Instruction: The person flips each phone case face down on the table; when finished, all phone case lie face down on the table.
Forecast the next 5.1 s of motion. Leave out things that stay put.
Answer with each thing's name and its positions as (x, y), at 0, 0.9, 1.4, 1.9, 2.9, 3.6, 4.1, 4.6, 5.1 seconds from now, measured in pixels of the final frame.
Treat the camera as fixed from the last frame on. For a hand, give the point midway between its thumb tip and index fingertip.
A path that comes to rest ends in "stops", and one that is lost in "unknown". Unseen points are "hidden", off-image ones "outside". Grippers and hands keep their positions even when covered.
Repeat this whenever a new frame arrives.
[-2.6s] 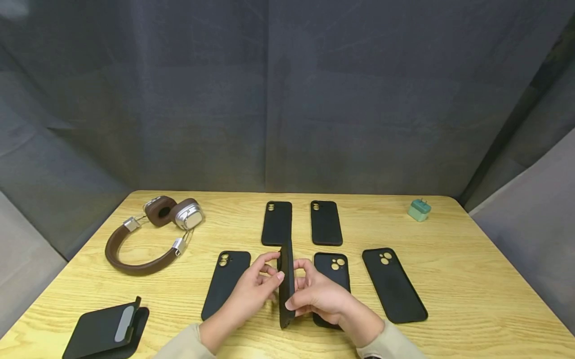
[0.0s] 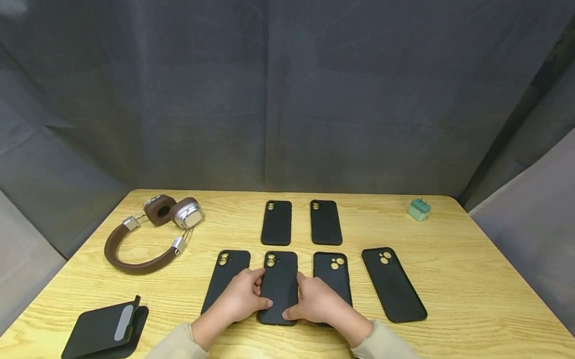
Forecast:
black phone case: (333, 286) (333, 286) (333, 286) (333, 286) (333, 289) (325, 284) (319, 283) (323, 285) (325, 285)
left hand: (278, 283) (282, 277) (308, 278) (323, 284) (329, 285) (323, 275) (326, 269) (335, 272) (338, 273)
right hand: (299, 290) (302, 288) (321, 281) (347, 282) (355, 284) (342, 283) (329, 284) stops

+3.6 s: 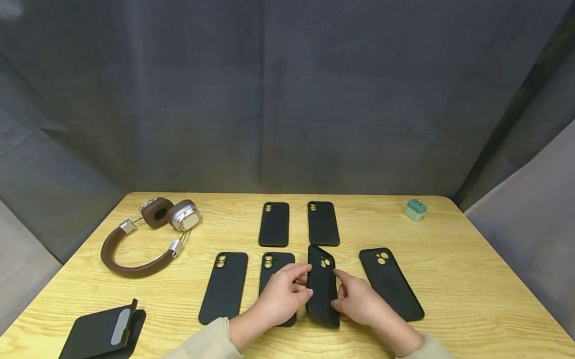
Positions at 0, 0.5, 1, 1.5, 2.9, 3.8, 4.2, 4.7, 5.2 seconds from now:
black phone case: (323, 285) (317, 284) (321, 286) (322, 286) (324, 279) (327, 269) (332, 278) (333, 287) (333, 287)
left hand: (321, 276) (323, 270) (332, 272) (335, 274) (332, 270) (321, 267) (326, 276) (329, 287) (328, 286)
right hand: (340, 284) (327, 285) (323, 289) (326, 286) (336, 277) (351, 273) (352, 281) (352, 292) (349, 294)

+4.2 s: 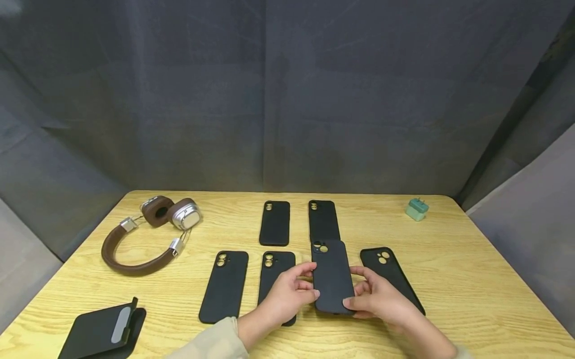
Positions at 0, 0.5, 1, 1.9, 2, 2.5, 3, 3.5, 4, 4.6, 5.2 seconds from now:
left hand: (326, 275) (329, 286) (329, 286) (331, 285) (332, 285) (348, 282) (371, 281) (380, 282) (385, 282) (384, 279) (383, 273)
right hand: (352, 281) (353, 291) (349, 293) (353, 290) (355, 287) (369, 268) (393, 265) (404, 269) (407, 272) (409, 274) (410, 277)

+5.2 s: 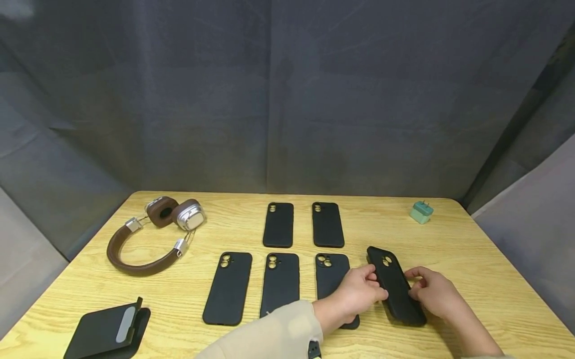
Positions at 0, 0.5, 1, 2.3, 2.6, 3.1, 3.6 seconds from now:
black phone case: (395, 286) (389, 282) (384, 281) (391, 280) stops
left hand: (388, 275) (387, 268) (392, 267) (405, 268) stops
right hand: (414, 281) (402, 279) (396, 280) (400, 267) stops

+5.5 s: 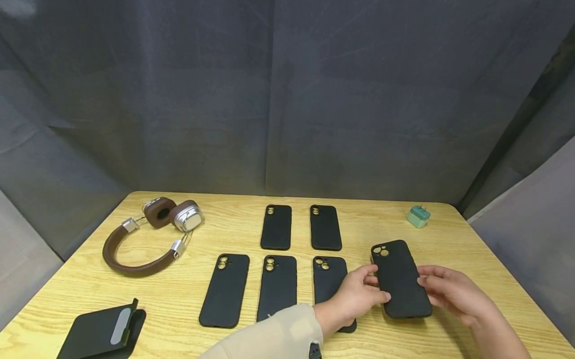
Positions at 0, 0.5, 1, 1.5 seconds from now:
black phone case: (400, 279) (400, 286) (401, 290) (400, 292)
left hand: (390, 278) (391, 284) (392, 286) (393, 289)
right hand: (420, 274) (417, 277) (410, 282) (409, 285)

